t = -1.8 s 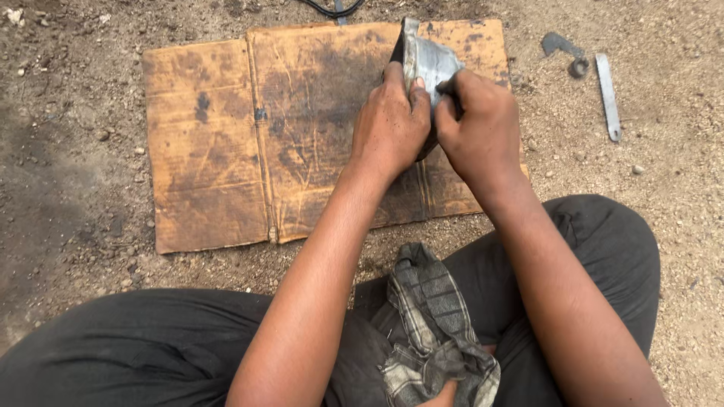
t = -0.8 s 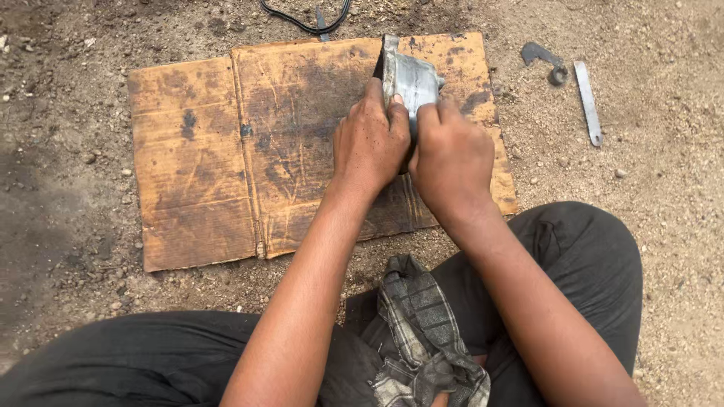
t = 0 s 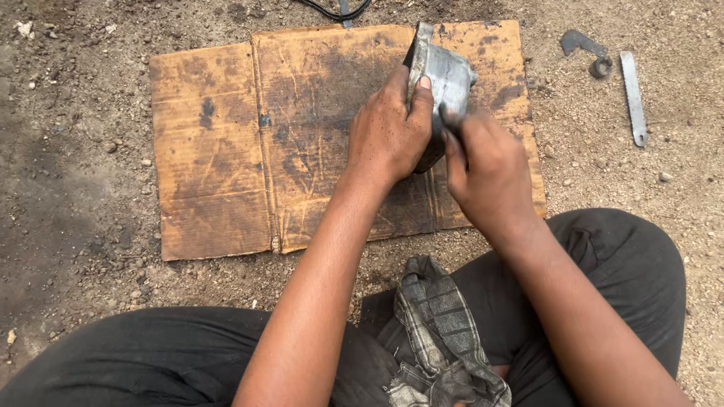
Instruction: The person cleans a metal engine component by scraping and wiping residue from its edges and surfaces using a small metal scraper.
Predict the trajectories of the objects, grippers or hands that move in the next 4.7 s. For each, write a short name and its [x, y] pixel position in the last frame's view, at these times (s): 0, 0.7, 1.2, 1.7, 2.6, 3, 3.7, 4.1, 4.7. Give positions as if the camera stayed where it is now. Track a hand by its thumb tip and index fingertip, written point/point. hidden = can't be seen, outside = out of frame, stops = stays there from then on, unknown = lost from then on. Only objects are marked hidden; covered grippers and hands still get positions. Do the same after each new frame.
small dark scraper: [451, 122] [460, 107] [461, 103] [437, 130] hidden hidden [443, 120] hidden hidden
left hand: [423, 80]/[405, 72] [419, 92]/[408, 85] [422, 92]/[407, 83] [420, 90]/[410, 88] [419, 94]/[408, 95] [418, 95]/[406, 95] [418, 88]/[406, 91] stops
right hand: [447, 134]/[451, 122] [456, 113]/[457, 97] [471, 127]/[462, 95] [448, 157]/[442, 113] [447, 149]/[447, 106] [452, 139]/[452, 96] [451, 136]/[449, 90] [455, 132]/[452, 91] [446, 162]/[440, 127]

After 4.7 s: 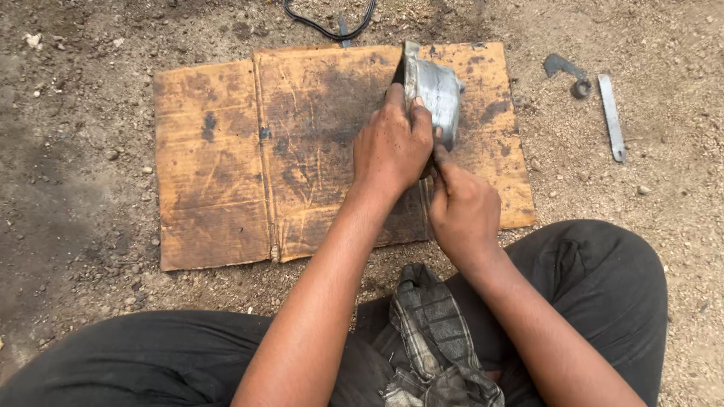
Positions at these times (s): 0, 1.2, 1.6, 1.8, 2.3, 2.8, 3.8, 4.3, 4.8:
grey metal engine cover: [431, 106] [425, 96] [423, 91] [423, 93] [427, 91] [425, 96] [428, 95] [433, 103] [387, 133]
small dark scraper: hidden hidden hidden hidden hidden [450, 115] [438, 114] [486, 86] [437, 115]
left hand: [419, 106]/[406, 106] [417, 108]/[404, 108] [413, 101]/[397, 97] [412, 99]/[398, 96] [415, 97]/[399, 90] [415, 96]/[397, 88] [410, 97]/[397, 94] [436, 77]/[396, 132] [390, 43]/[366, 115]
right hand: [442, 177]/[437, 145] [445, 131]/[440, 99] [450, 125]/[442, 94] [453, 116]/[443, 83] [451, 119]/[447, 86] [452, 126]/[443, 91] [449, 133]/[450, 103] [496, 97]/[490, 86] [448, 125]/[448, 100]

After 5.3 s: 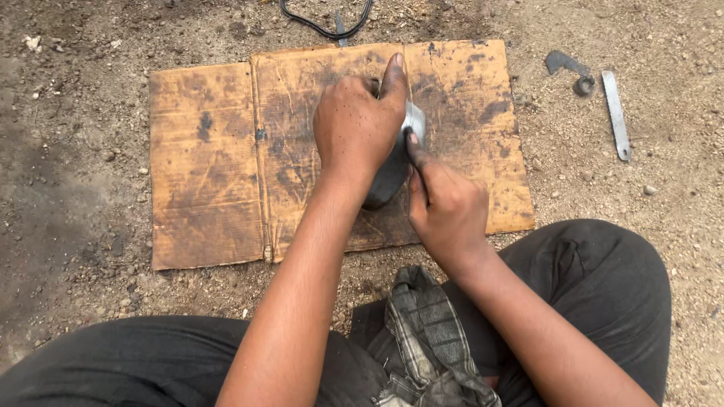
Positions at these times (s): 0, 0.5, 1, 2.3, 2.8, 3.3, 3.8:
small dark scraper: [409, 147] [409, 123] [410, 152] [400, 115] [401, 128] [417, 124] [428, 123]
left hand: [400, 58]/[378, 108] [379, 63]/[377, 112] [386, 74]/[380, 105] [363, 83]/[376, 124] [382, 84]/[383, 111] [385, 82]/[382, 120] [382, 81]/[376, 125]
right hand: [414, 162]/[411, 136] [415, 150]/[410, 127] [416, 166]/[410, 139] [407, 133]/[402, 116] [401, 142]/[395, 120] [412, 132]/[410, 119] [442, 127]/[436, 105]

